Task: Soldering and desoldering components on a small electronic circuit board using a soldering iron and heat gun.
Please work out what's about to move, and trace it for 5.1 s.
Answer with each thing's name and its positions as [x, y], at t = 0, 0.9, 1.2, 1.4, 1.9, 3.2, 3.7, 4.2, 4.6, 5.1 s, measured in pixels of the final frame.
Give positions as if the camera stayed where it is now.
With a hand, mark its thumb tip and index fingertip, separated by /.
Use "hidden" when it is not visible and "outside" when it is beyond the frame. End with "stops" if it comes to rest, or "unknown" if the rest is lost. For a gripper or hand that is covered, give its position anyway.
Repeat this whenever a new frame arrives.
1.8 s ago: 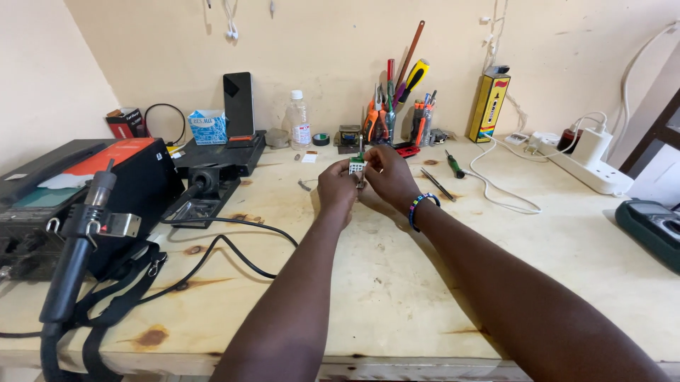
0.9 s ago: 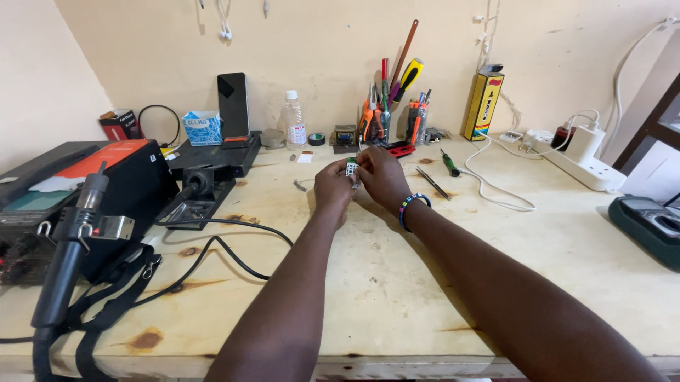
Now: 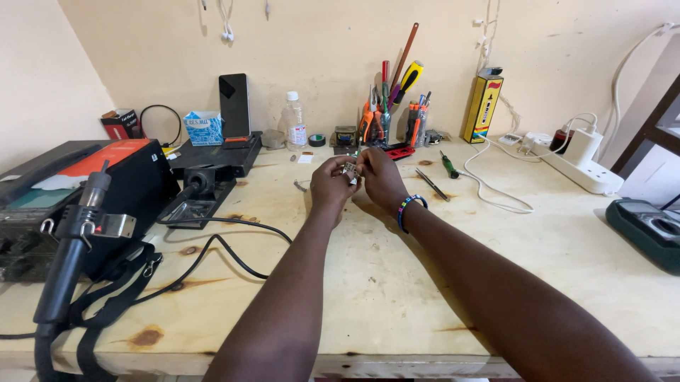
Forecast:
white perforated keypad membrane: [352, 172] [370, 159] [402, 158] [407, 163] [399, 144] hidden hidden hidden hidden hidden
left hand: [352, 172]/[353, 157] [353, 182]/[352, 168] [351, 184]/[344, 162] [351, 186]/[343, 161] [352, 186]/[344, 167] [350, 176]/[348, 169] [337, 174]/[346, 168] stops
right hand: [356, 166]/[356, 169] [379, 153]/[381, 149] [408, 157]/[405, 148] [420, 155]/[413, 150] [408, 142]/[406, 138] [359, 167]/[355, 169] stops

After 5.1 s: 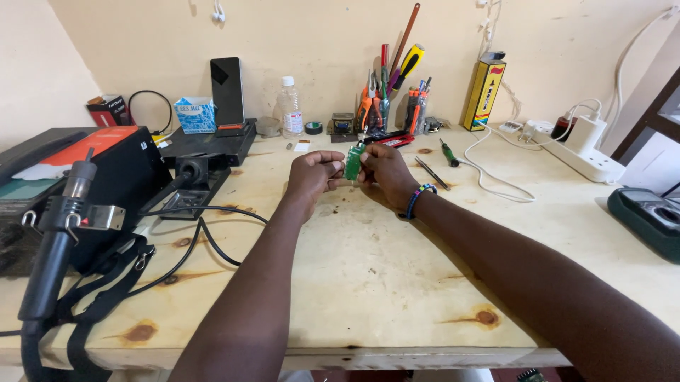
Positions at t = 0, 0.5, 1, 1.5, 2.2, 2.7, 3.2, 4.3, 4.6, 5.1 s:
small green circuit board: [353, 163] [344, 164] [346, 170] [355, 192] [359, 194] [355, 197] stops
black corded soldering iron: [170, 187] [170, 187] [170, 187] [170, 187] [152, 188] [303, 62] [357, 104] [396, 103] [392, 126] [402, 120]
left hand: [338, 165]/[342, 157] [326, 162]/[331, 162] [329, 164]/[331, 162] [342, 182]/[351, 177] [347, 182]/[352, 183] [339, 182]/[353, 186] [328, 176]/[338, 175] [342, 184]/[346, 188] [343, 190]/[348, 193] [342, 183]/[350, 191]
right hand: [361, 157]/[355, 160] [357, 167]/[348, 157] [361, 166]/[349, 163] [358, 157]/[354, 156] [169, 194]/[150, 188] [296, 54]/[293, 60] [350, 102]/[347, 109] [374, 115]/[372, 114] [383, 132]/[378, 127] [390, 121]/[392, 117]

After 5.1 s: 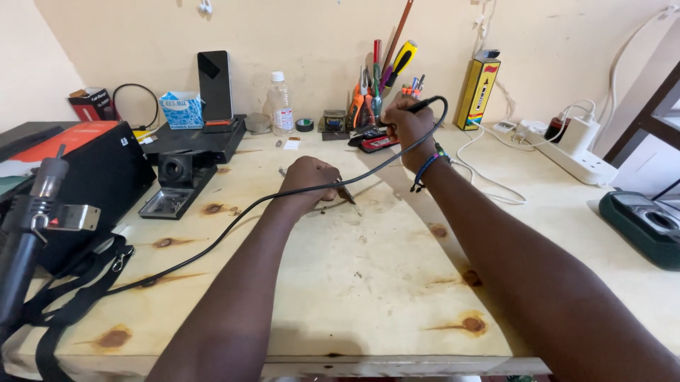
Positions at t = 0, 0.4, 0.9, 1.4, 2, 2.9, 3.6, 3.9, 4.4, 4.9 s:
small green circuit board: [344, 192] [341, 188] [333, 170] [317, 154] stops
black corded soldering iron: [395, 117] [385, 130] [394, 122] [359, 85] [349, 100] [344, 109] [344, 101] [351, 99] [345, 108] [343, 108]
left hand: [334, 179]/[342, 187] [336, 177]/[332, 174] [327, 168]/[322, 158] [310, 155]/[307, 151] stops
right hand: [383, 117]/[385, 113] [380, 124]/[379, 128] [378, 116]/[383, 113] [349, 91]/[347, 80] [335, 115]/[336, 103] [331, 118]/[334, 110] [329, 103]/[333, 99] [339, 108]/[340, 103] [332, 122]/[331, 117] [330, 120]/[330, 118]

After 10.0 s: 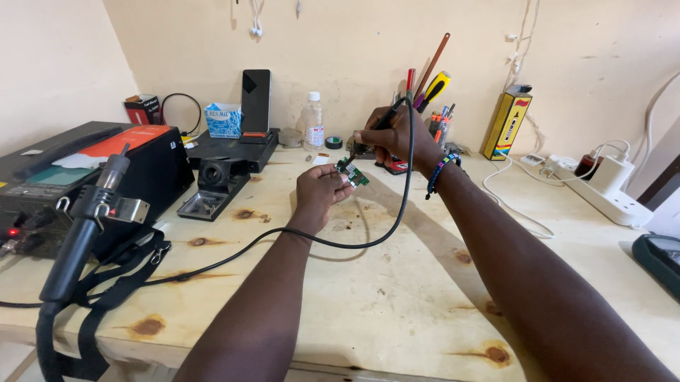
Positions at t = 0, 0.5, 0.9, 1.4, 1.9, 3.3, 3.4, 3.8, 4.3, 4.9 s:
small green circuit board: [353, 173] [353, 173] [353, 172] [352, 173] [369, 191] [386, 206] [387, 201] [382, 197] [373, 192] [378, 198]
black corded soldering iron: [376, 128] [376, 129] [377, 129] [379, 124] [401, 98] [211, 182] stops
left hand: [345, 175]/[339, 169] [345, 175]/[339, 168] [346, 175]/[340, 168] [346, 174]/[340, 168] [361, 189]/[361, 181] [369, 184]/[373, 181] [381, 197]/[384, 189] [375, 199]/[375, 187] [366, 190]/[357, 177] [332, 171]/[337, 167]
right hand: [361, 139]/[364, 139] [361, 139]/[363, 140] [360, 139]/[363, 139] [365, 134]/[366, 134] [387, 98]/[389, 95] [281, 159]/[274, 154] [309, 138]/[300, 143] [287, 214]/[276, 215] [386, 176]/[384, 173] [384, 208]/[385, 194]

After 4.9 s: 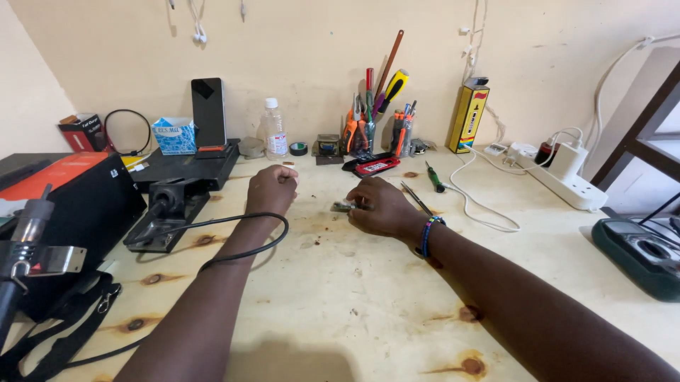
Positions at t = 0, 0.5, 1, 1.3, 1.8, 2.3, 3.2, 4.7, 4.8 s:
left hand: [294, 181]/[299, 176] [313, 195]/[314, 195] [360, 143]/[364, 147] [368, 145]/[369, 148] [354, 157]/[359, 158] [311, 170]/[315, 174] [328, 178]/[331, 185] [341, 182]/[346, 184] [337, 181]/[343, 182]
right hand: [350, 215]/[350, 200] [365, 187]/[366, 190] [411, 168]/[412, 175] [410, 167]/[410, 174] [412, 167]/[410, 173] [383, 182]/[384, 183] [377, 181]/[379, 182] [385, 178]/[384, 179] [386, 181]/[384, 181]

